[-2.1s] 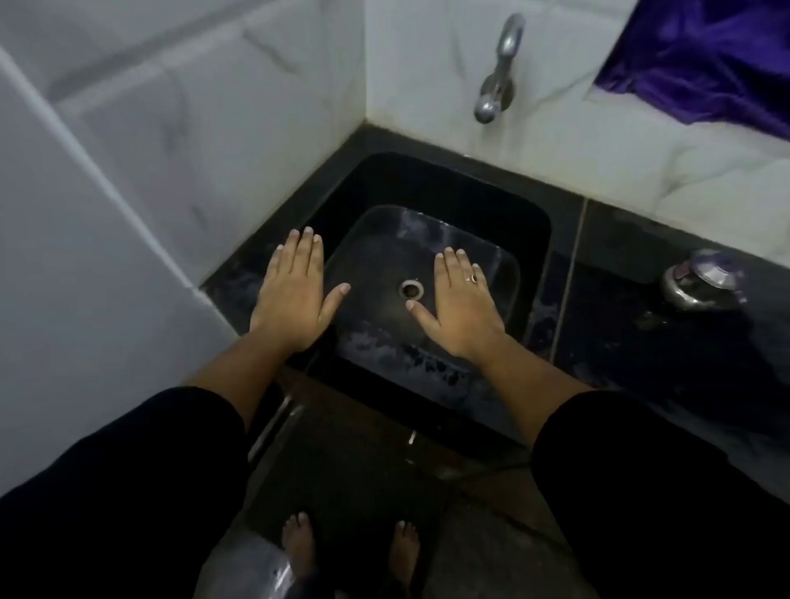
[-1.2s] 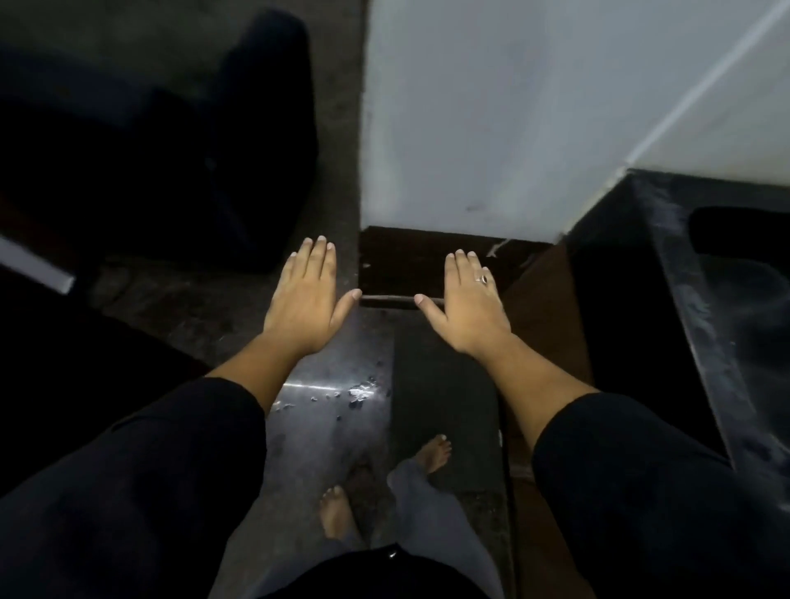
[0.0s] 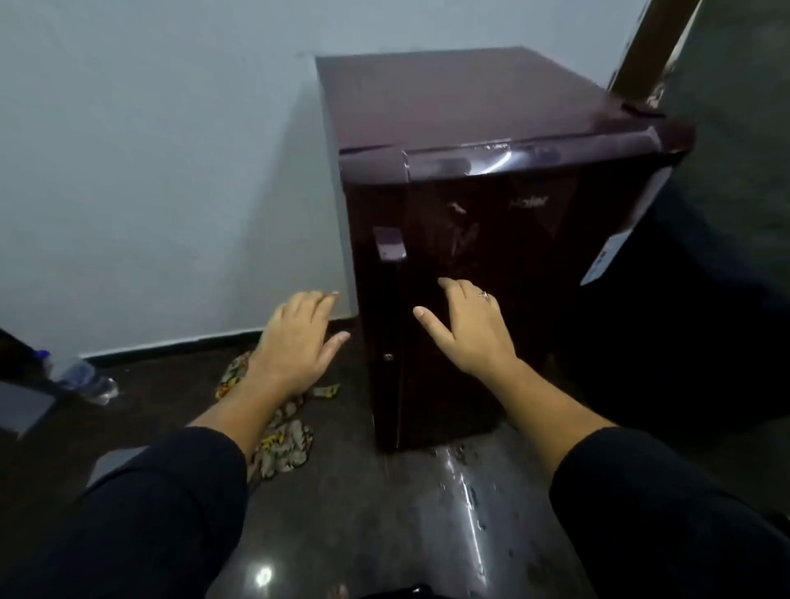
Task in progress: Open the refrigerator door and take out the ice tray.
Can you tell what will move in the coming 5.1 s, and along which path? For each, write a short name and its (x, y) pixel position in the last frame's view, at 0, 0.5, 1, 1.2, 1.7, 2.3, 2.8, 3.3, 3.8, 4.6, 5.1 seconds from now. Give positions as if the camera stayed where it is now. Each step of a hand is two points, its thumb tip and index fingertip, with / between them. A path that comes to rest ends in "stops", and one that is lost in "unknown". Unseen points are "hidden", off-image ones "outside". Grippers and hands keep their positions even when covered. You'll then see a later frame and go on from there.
maroon refrigerator door: (488, 278) (482, 275) (490, 282) (501, 295) (559, 404) (657, 440) (680, 422) (697, 414) (642, 258) stops
left hand: (342, 320)/(325, 285) (374, 198)/(372, 136) (371, 195)/(385, 149) (387, 221)/(404, 171) (650, 410)/(650, 345) outside outside outside outside (468, 265)/(450, 224) (438, 231)/(411, 202)
right hand: (418, 303)/(441, 278) (380, 236)/(377, 266) (386, 240)/(377, 269) (412, 267)/(399, 298) (661, 417)/(639, 450) outside outside outside outside (530, 280)/(542, 244) (489, 228)/(498, 200)

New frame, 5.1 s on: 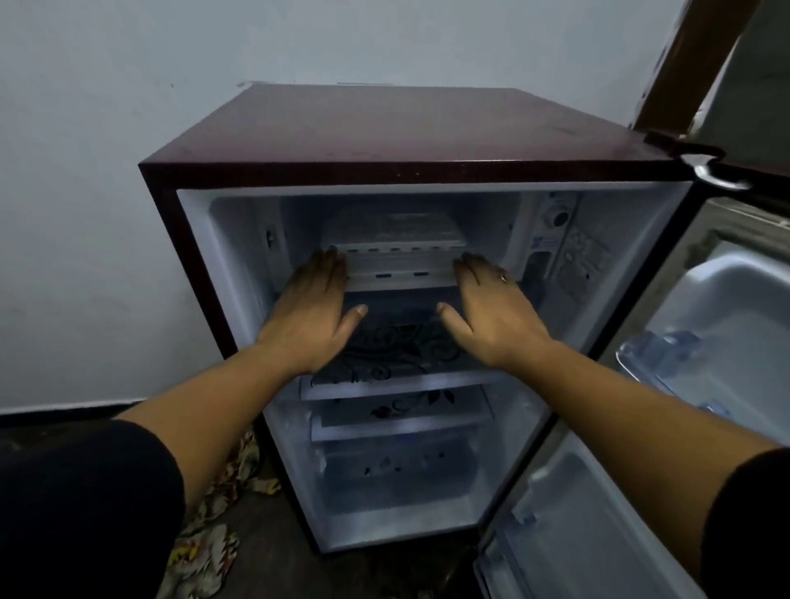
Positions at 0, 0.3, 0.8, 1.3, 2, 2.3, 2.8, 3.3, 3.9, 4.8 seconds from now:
white ice tray: (393, 232) (393, 232) (399, 237) (401, 242) (407, 271) (413, 298) (408, 382) outside outside hidden
left hand: (363, 304)/(336, 259) (367, 269)/(335, 227) (370, 259)/(336, 229) (360, 257)/(333, 238) (318, 282)/(331, 274) (328, 308)/(348, 300) (289, 373)/(310, 368) (275, 514)/(291, 546) outside unknown
right hand: (442, 305)/(462, 264) (428, 272)/(451, 235) (422, 264)/(456, 232) (433, 255)/(457, 248) (488, 281)/(484, 280) (494, 303)/(485, 299) (516, 377)/(503, 386) outside unknown

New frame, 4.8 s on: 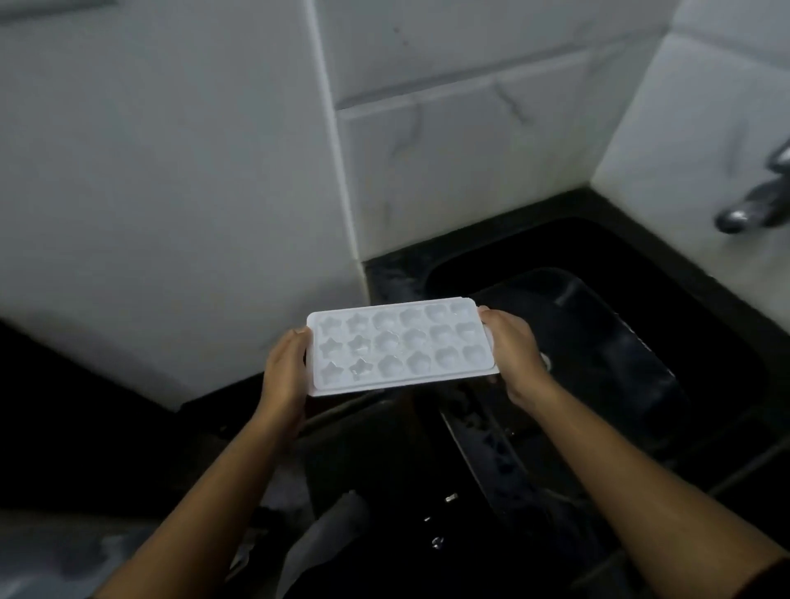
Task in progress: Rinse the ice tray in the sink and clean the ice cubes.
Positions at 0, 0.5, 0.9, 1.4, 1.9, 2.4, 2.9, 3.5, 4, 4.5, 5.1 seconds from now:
white ice tray: (401, 346) (530, 300) (569, 309) (601, 283) (621, 268) (601, 282) (590, 277) (588, 272) (586, 275) (584, 267) (618, 273)
left hand: (306, 335)/(324, 345) (465, 255)/(478, 261) (511, 254)/(526, 255) (542, 238)/(543, 243) (569, 219)/(566, 229) (550, 229)/(564, 231) (560, 212)/(573, 239) (558, 211)/(569, 234) (557, 216)/(568, 238) (553, 214)/(564, 236) (585, 218)/(598, 240)
right hand: (474, 317)/(466, 337) (624, 321)/(610, 349) (651, 363)/(645, 352) (669, 344)/(653, 345) (705, 319)/(687, 342) (682, 337)/(673, 336) (673, 321)/(661, 315) (742, 204)/(734, 218) (743, 210)/(734, 232) (664, 300)/(644, 297) (704, 316)/(682, 311)

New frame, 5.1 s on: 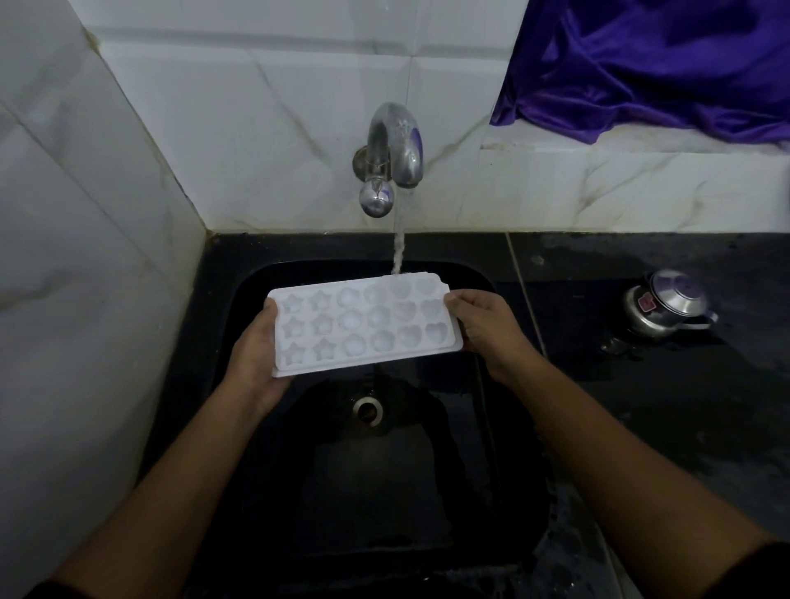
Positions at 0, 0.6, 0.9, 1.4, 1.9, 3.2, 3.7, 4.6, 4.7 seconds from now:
white ice tray: (364, 322) (422, 315) (450, 307) (429, 291) (359, 299) (431, 272) (417, 295) (337, 350) (338, 349)
left hand: (276, 299)/(311, 305) (337, 286)/(366, 293) (366, 276)/(394, 285) (346, 259)/(373, 268) (271, 277)/(304, 282) (354, 243)/(383, 254) (337, 269)/(362, 275) (244, 332)/(278, 338) (244, 332)/(279, 337)
right hand: (450, 298)/(436, 308) (506, 300)/(492, 309) (532, 298)/(518, 304) (509, 282)/(495, 287) (441, 276)/(427, 284) (509, 264)/(497, 274) (494, 280)/(483, 288) (379, 191)/(368, 211) (394, 208)/(386, 228)

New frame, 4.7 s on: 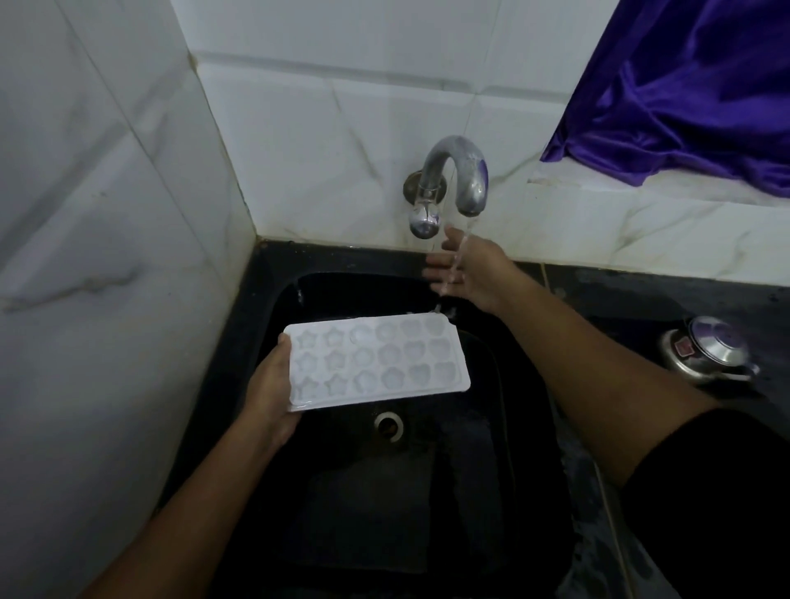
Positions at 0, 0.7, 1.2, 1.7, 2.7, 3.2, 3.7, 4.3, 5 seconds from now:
white ice tray: (375, 361) (415, 393) (416, 407) (416, 396) (427, 399) (423, 399) (420, 404) (421, 409) (427, 407)
left hand: (290, 335)/(321, 343) (321, 371)/(356, 376) (318, 396)/(352, 395) (323, 387)/(357, 389) (333, 383)/(366, 384) (331, 385)/(364, 385) (330, 393)/(363, 391) (330, 396)/(362, 397) (333, 396)/(368, 396)
right hand: (442, 231)/(433, 249) (494, 360)/(489, 348) (464, 381)/(455, 363) (464, 365)/(455, 365) (471, 377)/(463, 365) (466, 377)/(460, 357) (461, 392)/(466, 358) (470, 377)/(463, 360) (474, 373)/(467, 359)

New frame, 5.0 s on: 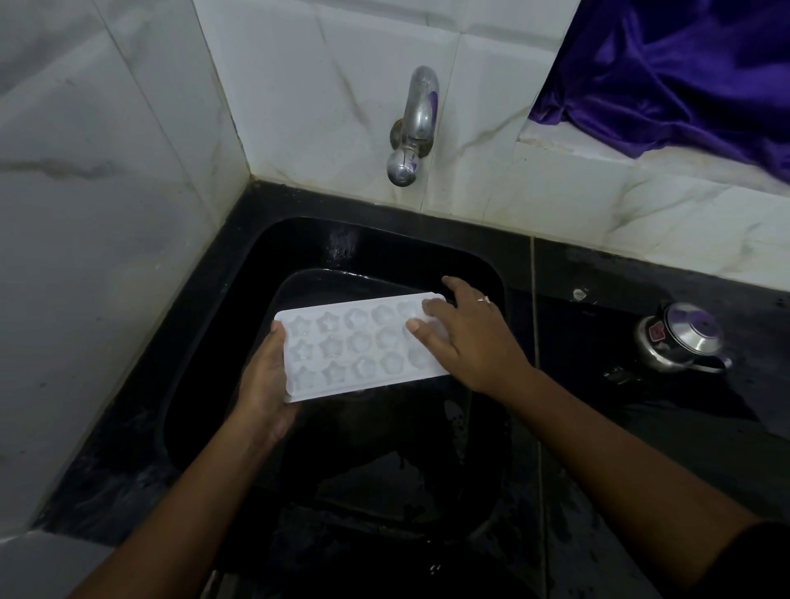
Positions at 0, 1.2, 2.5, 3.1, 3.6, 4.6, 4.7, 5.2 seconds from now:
white ice tray: (372, 346) (369, 350) (366, 347) (370, 344) (364, 356) (336, 356) (333, 354) (330, 357)
left hand: (281, 319)/(318, 327) (279, 323)/(315, 329) (276, 320)/(313, 327) (280, 322)/(320, 327) (271, 328)/(308, 334) (244, 315)/(284, 323) stops
right hand: (418, 316)/(424, 310) (418, 324)/(416, 325) (422, 310)/(414, 318) (410, 328)/(421, 305) (418, 333)/(417, 328) (389, 300)/(384, 325) (388, 315)/(390, 333) (374, 335)/(401, 328)

